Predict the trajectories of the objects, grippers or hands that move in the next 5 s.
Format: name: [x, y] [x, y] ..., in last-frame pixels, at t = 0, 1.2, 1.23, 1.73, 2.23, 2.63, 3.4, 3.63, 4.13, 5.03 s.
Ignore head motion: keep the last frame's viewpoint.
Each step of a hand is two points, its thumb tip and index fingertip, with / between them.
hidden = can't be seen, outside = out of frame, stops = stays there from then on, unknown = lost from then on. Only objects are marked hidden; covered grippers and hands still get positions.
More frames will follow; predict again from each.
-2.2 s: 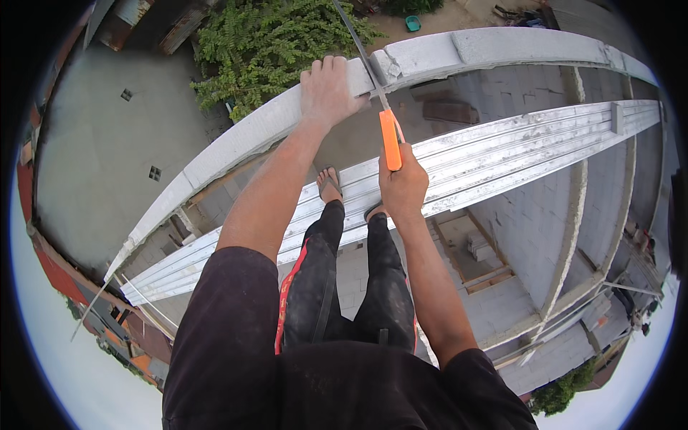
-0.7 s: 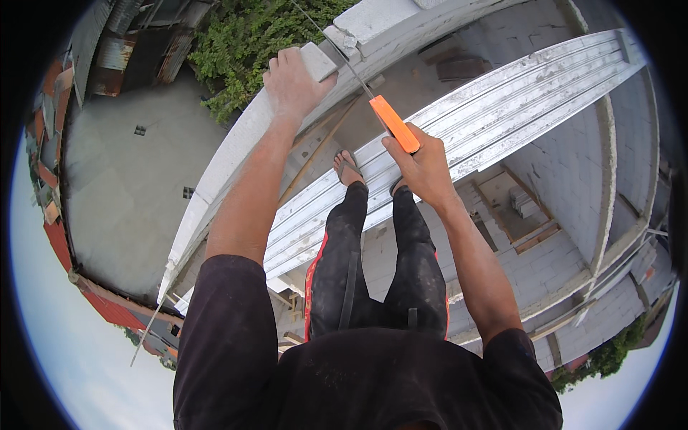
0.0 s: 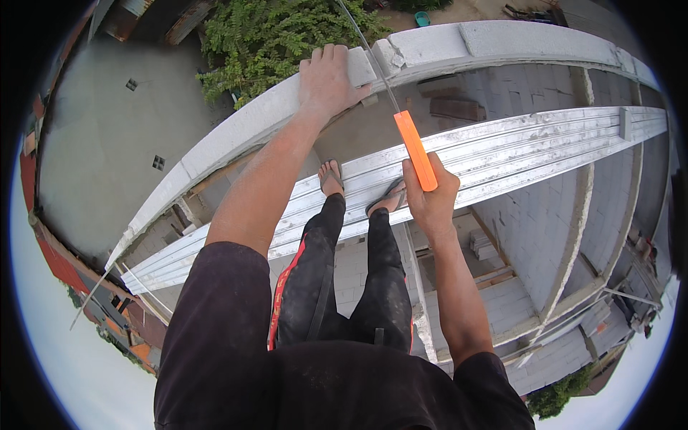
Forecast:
hand saw with orange handle: [403, 117] [409, 93] [408, 91] [399, 103] [399, 97] [392, 96] [388, 90] [377, 94] [379, 102] [392, 100]
right hand: [405, 163]/[412, 167] [411, 130]/[416, 141] [412, 130]/[417, 141] [401, 138]/[408, 147] [399, 143]/[406, 149] [393, 141]/[399, 146] [381, 133]/[394, 136] [375, 148]/[382, 146] [384, 153]/[389, 148] [390, 147]/[397, 149]

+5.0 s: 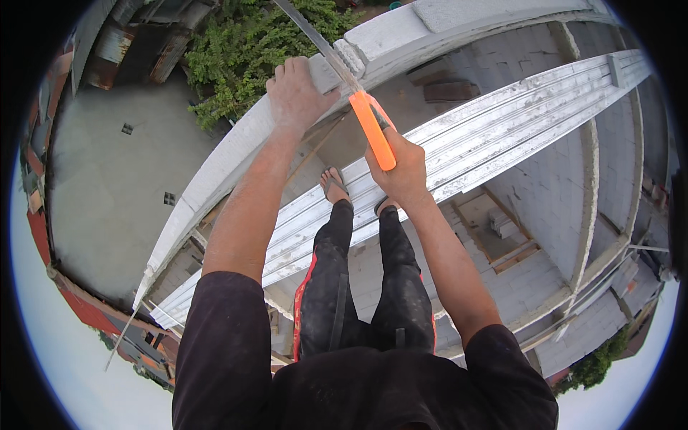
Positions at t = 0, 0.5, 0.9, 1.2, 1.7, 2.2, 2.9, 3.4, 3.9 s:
hand saw with orange handle: [360, 99] [355, 96] [364, 102] [350, 108] [359, 95] [349, 96] [368, 107] [382, 114] [378, 127]
right hand: [370, 146]/[377, 147] [362, 144]/[373, 141] [372, 146]/[379, 147] [366, 158]/[375, 157] [357, 153]/[371, 147] [355, 146]/[366, 140] [372, 155]/[379, 155] [397, 156]/[398, 154] [392, 168]/[396, 169]

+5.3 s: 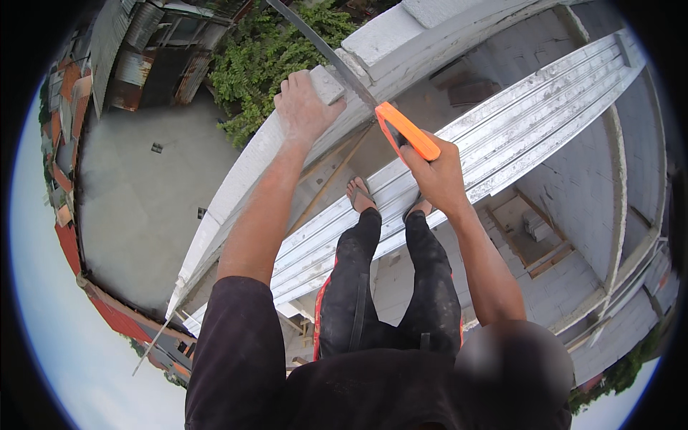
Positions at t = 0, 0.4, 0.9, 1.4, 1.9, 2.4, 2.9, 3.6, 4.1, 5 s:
hand saw with orange handle: [385, 111] [480, 102] [458, 135] [421, 138] [385, 125] [382, 125] [382, 119] [378, 150] [353, 148] [345, 142]
left hand: [340, 101]/[310, 78] [346, 97]/[312, 68] [334, 87]/[320, 78] [324, 115]/[290, 86] [325, 99]/[280, 73] [326, 99]/[280, 74] [326, 99]/[282, 74] [326, 96]/[283, 72] stops
right hand: [408, 151]/[407, 148] [472, 153]/[465, 158] [447, 174]/[445, 173] [441, 178]/[442, 155] [403, 144]/[401, 137] [401, 142]/[399, 136] [400, 141]/[399, 129] [404, 176]/[400, 163] [381, 177]/[383, 159] [369, 165]/[375, 152]

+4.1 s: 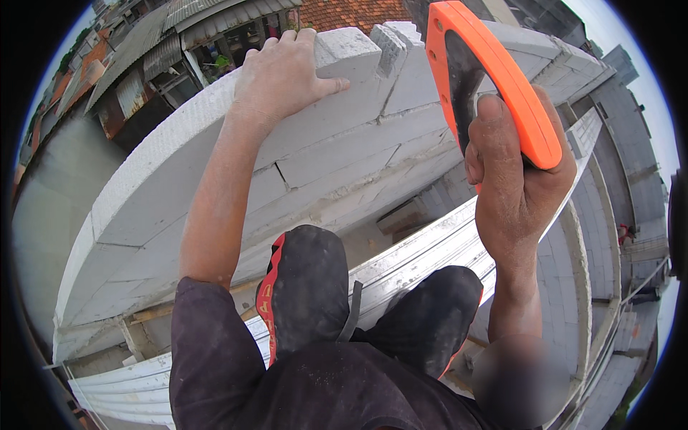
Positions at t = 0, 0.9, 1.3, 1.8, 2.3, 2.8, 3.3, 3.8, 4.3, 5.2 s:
hand saw with orange handle: [443, 18] [426, 15] [438, 19] [429, 27] [439, 35] [436, 45] [431, 61] [416, 78] [440, 54] [440, 50]
right hand: [470, 105]/[464, 89] [451, 75]/[447, 82] [474, 66]/[458, 73] [462, 78]/[452, 88] [470, 79]/[457, 102] [457, 84]/[449, 99] [444, 86]/[446, 101] [433, 103]/[437, 114] [456, 95]/[453, 104] [449, 94]/[451, 108]

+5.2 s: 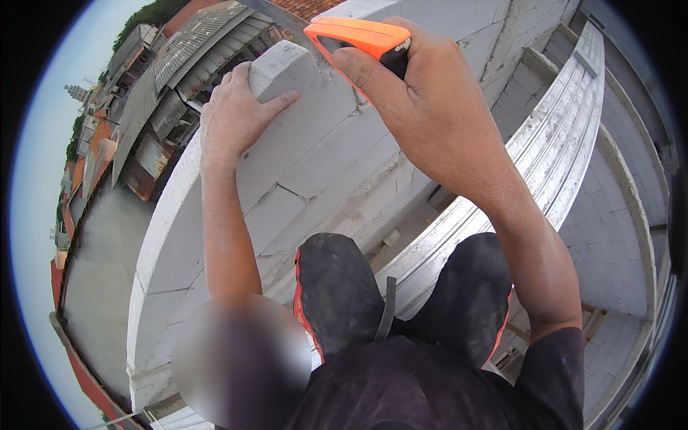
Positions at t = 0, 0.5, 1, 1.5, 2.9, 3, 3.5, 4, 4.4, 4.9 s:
hand saw with orange handle: [319, 30] outside [495, 26] [430, 40] outside [376, 2] [365, 39] [361, 59] [359, 46] [359, 58]
left hand: [294, 97]/[244, 67] [293, 93]/[244, 65] [318, 93]/[289, 68] [284, 95]/[240, 60] [293, 99]/[243, 68] stops
right hand: [346, 67]/[374, 76] [449, 55]/[436, 69] [500, 98]/[497, 94] [478, 106]/[461, 88] [426, 37]/[414, 60] [406, 50]/[403, 65] [391, 65]/[397, 78] [393, 69]/[400, 90] [392, 64]/[402, 87] [379, 84]/[391, 89]

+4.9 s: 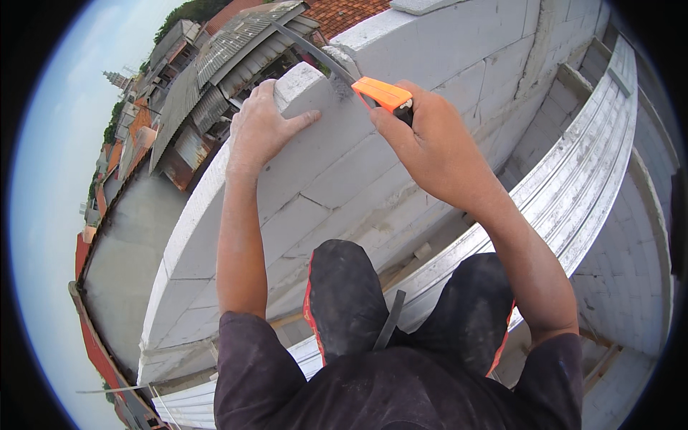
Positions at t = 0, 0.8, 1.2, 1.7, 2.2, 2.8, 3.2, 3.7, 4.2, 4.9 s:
hand saw with orange handle: [361, 86] [350, 75] outside [525, 35] [491, 38] [378, 89] [379, 33] [367, 77] [363, 96] [343, 60]
left hand: [315, 114]/[269, 81] [320, 114]/[274, 81] [328, 107]/[283, 61] [356, 137]/[339, 112] [399, 213]/[388, 181] [308, 118]/[262, 91] [306, 118]/[262, 93] [309, 117]/[263, 89] stops
right hand: [378, 113]/[395, 115] [376, 88]/[396, 116] [503, 43]/[469, 64] [542, 124]/[527, 101] [520, 140]/[514, 100] [415, 119]/[420, 113] [428, 76]/[418, 74] [408, 106]/[406, 108] [399, 117]/[404, 118] [395, 89]/[395, 99]

